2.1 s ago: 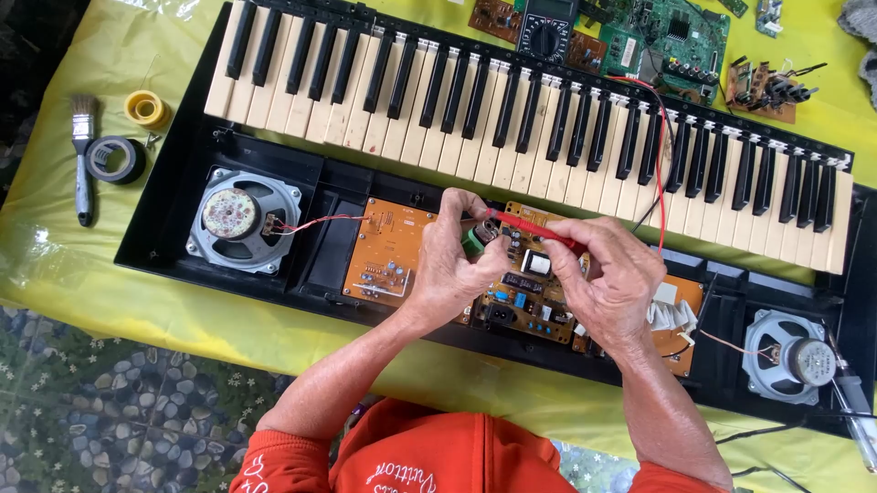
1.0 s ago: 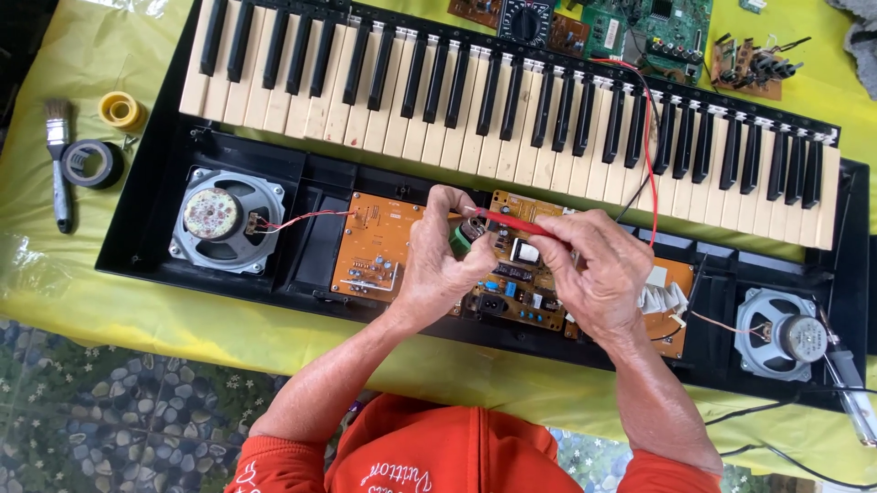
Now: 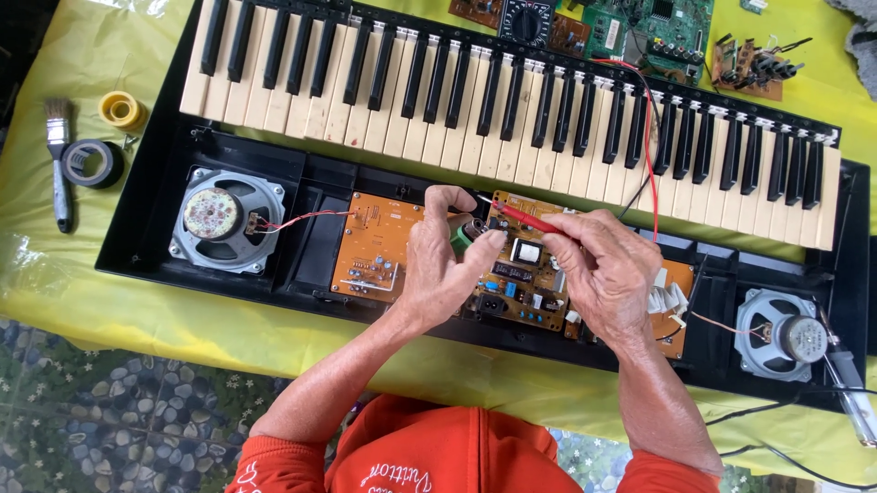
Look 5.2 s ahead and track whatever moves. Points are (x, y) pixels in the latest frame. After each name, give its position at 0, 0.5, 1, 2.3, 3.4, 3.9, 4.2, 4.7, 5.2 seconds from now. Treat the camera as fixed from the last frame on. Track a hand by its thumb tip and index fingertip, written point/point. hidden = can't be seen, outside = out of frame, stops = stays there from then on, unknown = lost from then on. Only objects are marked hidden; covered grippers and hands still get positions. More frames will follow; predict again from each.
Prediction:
green lighter: (465, 236) (511, 242) (543, 252) (550, 261) (545, 262) (478, 236) (118, 167) (110, 210) (108, 214)
red multimeter probe: (532, 220) (581, 244) (605, 260) (616, 278) (603, 274) (635, 249) (622, 248) (601, 248) (616, 251)
left hand: (495, 236)/(467, 211) (532, 246)/(513, 216) (560, 266)/(551, 229) (573, 271)/(558, 236) (570, 273)/(554, 242) (498, 242)/(486, 220) (131, 146)/(104, 138) (85, 189)/(56, 178) (584, 256)/(590, 220)
right hand: (544, 227)/(541, 216) (592, 253)/(595, 241) (617, 267)/(614, 258) (615, 281)/(623, 271) (624, 283)/(609, 276) (632, 260)/(646, 258) (619, 259)/(631, 256) (605, 255)/(605, 250) (630, 260)/(622, 248)

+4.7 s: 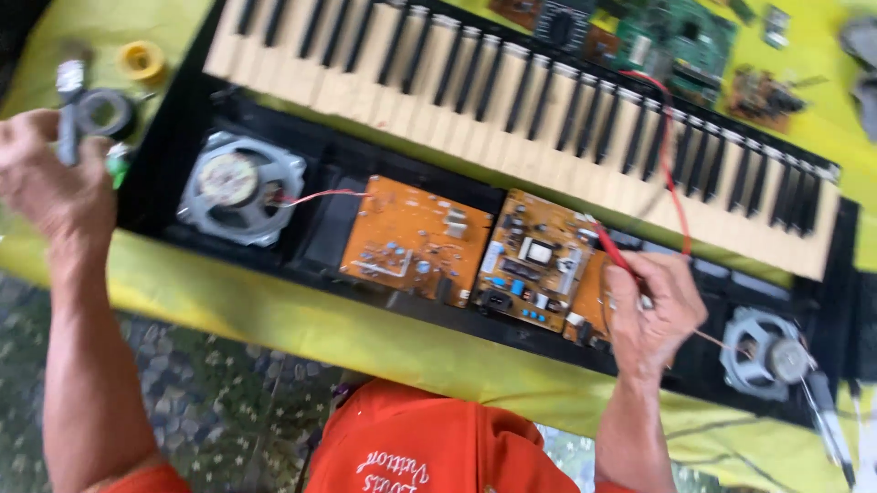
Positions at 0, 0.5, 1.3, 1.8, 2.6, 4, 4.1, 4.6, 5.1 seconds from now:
red multimeter probe: (617, 255) (637, 258) (632, 264) (618, 265) (594, 261) (567, 271) (567, 279) (570, 281) (568, 265)
left hand: (93, 143)/(64, 127) (609, 259)/(617, 225) (631, 251)/(635, 236) (620, 255)/(636, 216) (573, 238)/(576, 232) (556, 258)/(575, 234) (555, 270)/(580, 254) (558, 272)/(576, 259) (551, 242)/(571, 246)
right hand: (620, 261)/(621, 257) (650, 268)/(642, 256) (634, 271)/(646, 256) (622, 276)/(626, 258) (594, 265)/(593, 258) (571, 282)/(577, 273) (576, 298)/(574, 286) (573, 301)/(576, 289) (583, 290)/(582, 271)

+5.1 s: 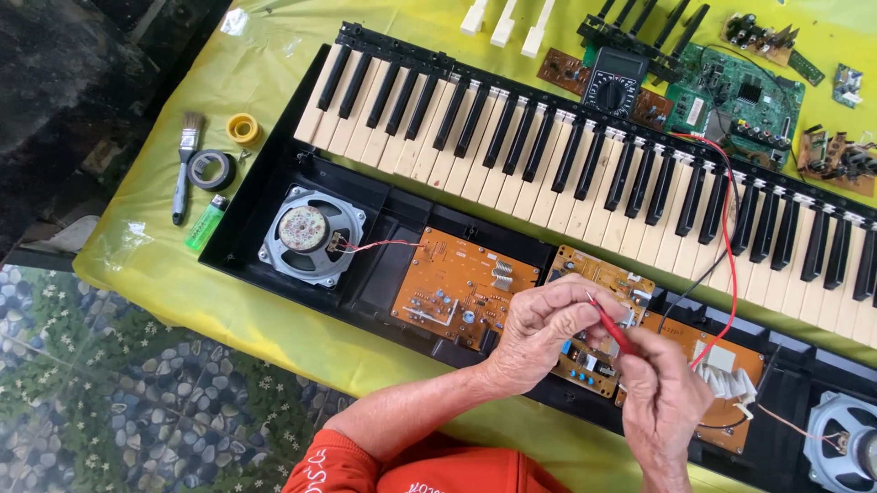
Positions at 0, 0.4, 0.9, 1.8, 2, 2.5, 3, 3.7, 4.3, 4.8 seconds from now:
red multimeter probe: (615, 331) (630, 340) (628, 351) (614, 323) (622, 328) (618, 325) (619, 334) (624, 334) (614, 338) (604, 327)
left hand: (596, 310)/(617, 315) (610, 318)/(620, 310) (612, 334)/(626, 329) (585, 287)/(591, 286) (589, 290)/(594, 291) (572, 279)/(576, 284) (584, 290)/(585, 298) (617, 309)/(626, 302) (594, 301)/(604, 306) (577, 289)/(578, 294)
right hand: (632, 358)/(632, 337) (625, 347)/(646, 344) (643, 361)/(636, 348) (630, 352)/(646, 342) (641, 354)/(656, 346) (650, 358)/(660, 352) (652, 358)/(651, 361) (641, 363)/(640, 356) (639, 359)/(638, 357) (631, 353)/(634, 345)

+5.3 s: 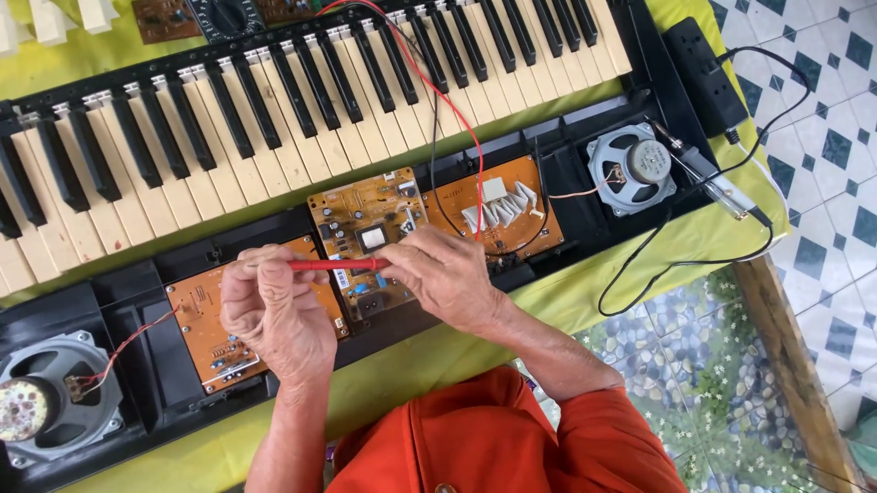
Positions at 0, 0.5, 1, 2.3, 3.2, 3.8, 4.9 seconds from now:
red multimeter probe: (336, 264) (359, 254) (353, 258) (323, 239) (320, 252) (393, 248) (395, 259)
black multimeter probe: (541, 168) (541, 168) (541, 168) (541, 168) (541, 158) (551, 195) (460, 207)
left hand: (266, 259)/(279, 269) (298, 248)/(314, 244) (283, 265)/(298, 249) (311, 240)/(311, 226) (314, 255)/(308, 231) (384, 240)/(413, 227) (429, 263)/(429, 257)
right hand: (383, 262)/(384, 254) (391, 247)/(394, 249) (393, 252)/(402, 244) (597, 185)/(587, 161) (529, 165)/(553, 170) (526, 216)/(532, 213) (459, 192)/(456, 181)

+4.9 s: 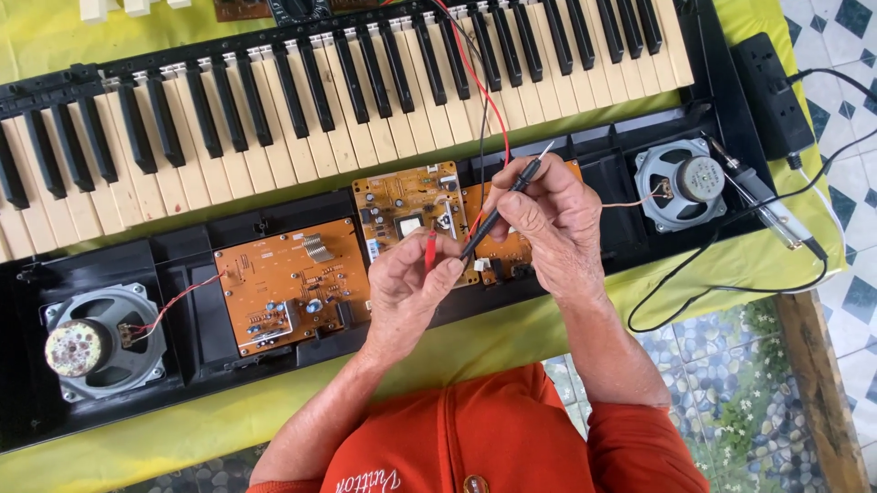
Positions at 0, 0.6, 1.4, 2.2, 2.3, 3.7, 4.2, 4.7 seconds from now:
red multimeter probe: (430, 252) (444, 261) (440, 260) (438, 260) (440, 260) (390, 249) (404, 246) (414, 249)
black multimeter probe: (502, 208) (504, 220) (514, 222) (509, 218) (510, 216) hidden hidden hidden
left hand: (463, 260)/(464, 254) (464, 263)/(470, 264) (467, 263)/(475, 266) (477, 266)/(479, 266) (480, 267)/(480, 270) (392, 245)/(402, 219) (404, 247)/(406, 233) (423, 250)/(422, 241)
right hand: (503, 193)/(501, 182) (492, 221)/(492, 193) (545, 197)/(533, 184) (529, 178)/(529, 175) (528, 179)/(527, 175) (445, 261)/(441, 258) (451, 258)/(451, 255) (466, 253)/(467, 252)

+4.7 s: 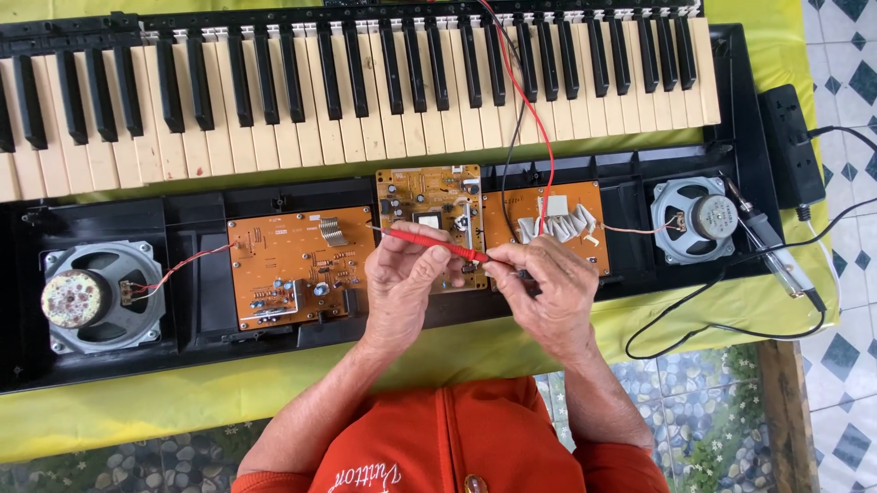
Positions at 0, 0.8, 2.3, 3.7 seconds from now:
red multimeter probe: (437, 245) (459, 250) (461, 264) (463, 271)
left hand: (445, 248)/(444, 239) (420, 251)/(424, 232) (414, 252)/(421, 251) (428, 256)/(440, 256)
right hand: (489, 257)/(491, 255) (499, 258)/(504, 254) (502, 273)/(506, 269) (469, 270)/(471, 269)

